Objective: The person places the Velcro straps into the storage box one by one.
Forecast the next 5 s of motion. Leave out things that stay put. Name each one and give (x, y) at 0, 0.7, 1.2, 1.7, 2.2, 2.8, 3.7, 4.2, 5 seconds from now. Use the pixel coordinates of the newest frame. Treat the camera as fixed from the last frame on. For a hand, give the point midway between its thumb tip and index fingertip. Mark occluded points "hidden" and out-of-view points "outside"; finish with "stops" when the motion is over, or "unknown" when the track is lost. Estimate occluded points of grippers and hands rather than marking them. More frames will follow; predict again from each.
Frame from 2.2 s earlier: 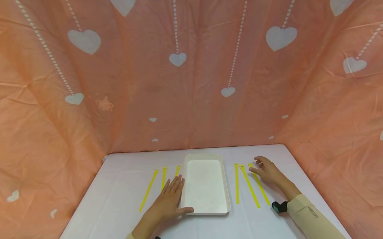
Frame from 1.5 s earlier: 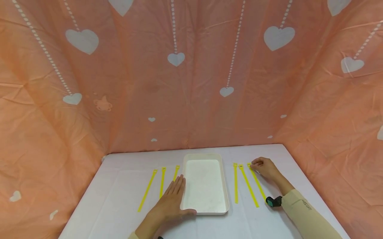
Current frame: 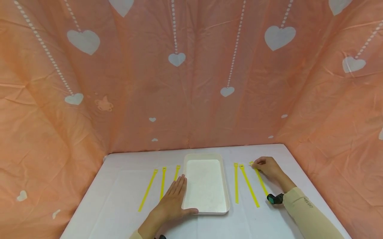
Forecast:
yellow Velcro strap: (262, 182) (263, 171) (249, 166) (233, 165) (217, 172) (200, 179) (191, 184) stops
right hand: (251, 166) (250, 154) (241, 148) (229, 149) (214, 154) (199, 161) (191, 166) (188, 167) (188, 169)

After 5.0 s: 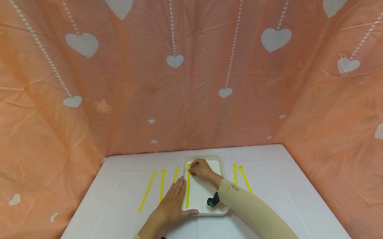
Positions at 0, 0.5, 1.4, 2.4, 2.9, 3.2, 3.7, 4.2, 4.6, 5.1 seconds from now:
right hand: (187, 170) (187, 170) (195, 167) (223, 163) (236, 163) (239, 164) (240, 168) stops

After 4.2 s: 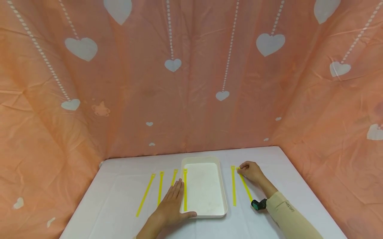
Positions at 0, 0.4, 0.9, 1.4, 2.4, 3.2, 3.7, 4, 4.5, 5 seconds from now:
yellow Velcro strap: (247, 188) (247, 188) (247, 188) (247, 187) (244, 180) (234, 174) (226, 174) (219, 176) (207, 179) (202, 182)
right hand: (237, 171) (237, 171) (238, 170) (237, 168) (235, 157) (228, 152) (220, 152) (215, 155) (206, 157) (200, 162)

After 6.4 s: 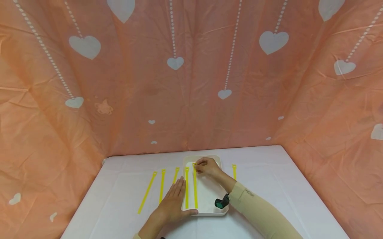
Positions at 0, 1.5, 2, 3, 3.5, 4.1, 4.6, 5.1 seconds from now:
right hand: (193, 167) (191, 170) (191, 171) (194, 169) (201, 165) (213, 161) (222, 160) (230, 161)

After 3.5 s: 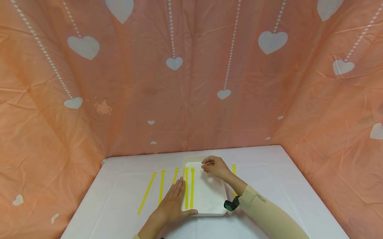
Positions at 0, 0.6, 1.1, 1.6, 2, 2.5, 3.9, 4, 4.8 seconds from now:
yellow Velcro strap: (235, 173) (235, 173) (235, 173) (235, 173) (235, 173) (235, 173) (238, 185) stops
right hand: (200, 165) (213, 161) (222, 160) (229, 161) (234, 163) (235, 165) (233, 168) stops

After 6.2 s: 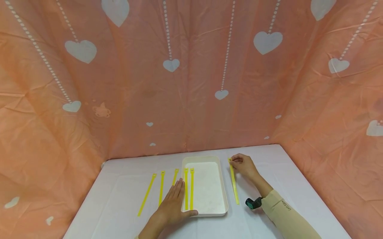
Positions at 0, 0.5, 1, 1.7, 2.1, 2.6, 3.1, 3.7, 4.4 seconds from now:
yellow Velcro strap: (234, 182) (232, 179) (229, 173) (222, 168) (214, 173) (204, 182) (201, 186) (199, 187) (197, 187)
right hand: (229, 162) (226, 158) (223, 154) (217, 151) (211, 156) (201, 165) (199, 166) (196, 166) (195, 169)

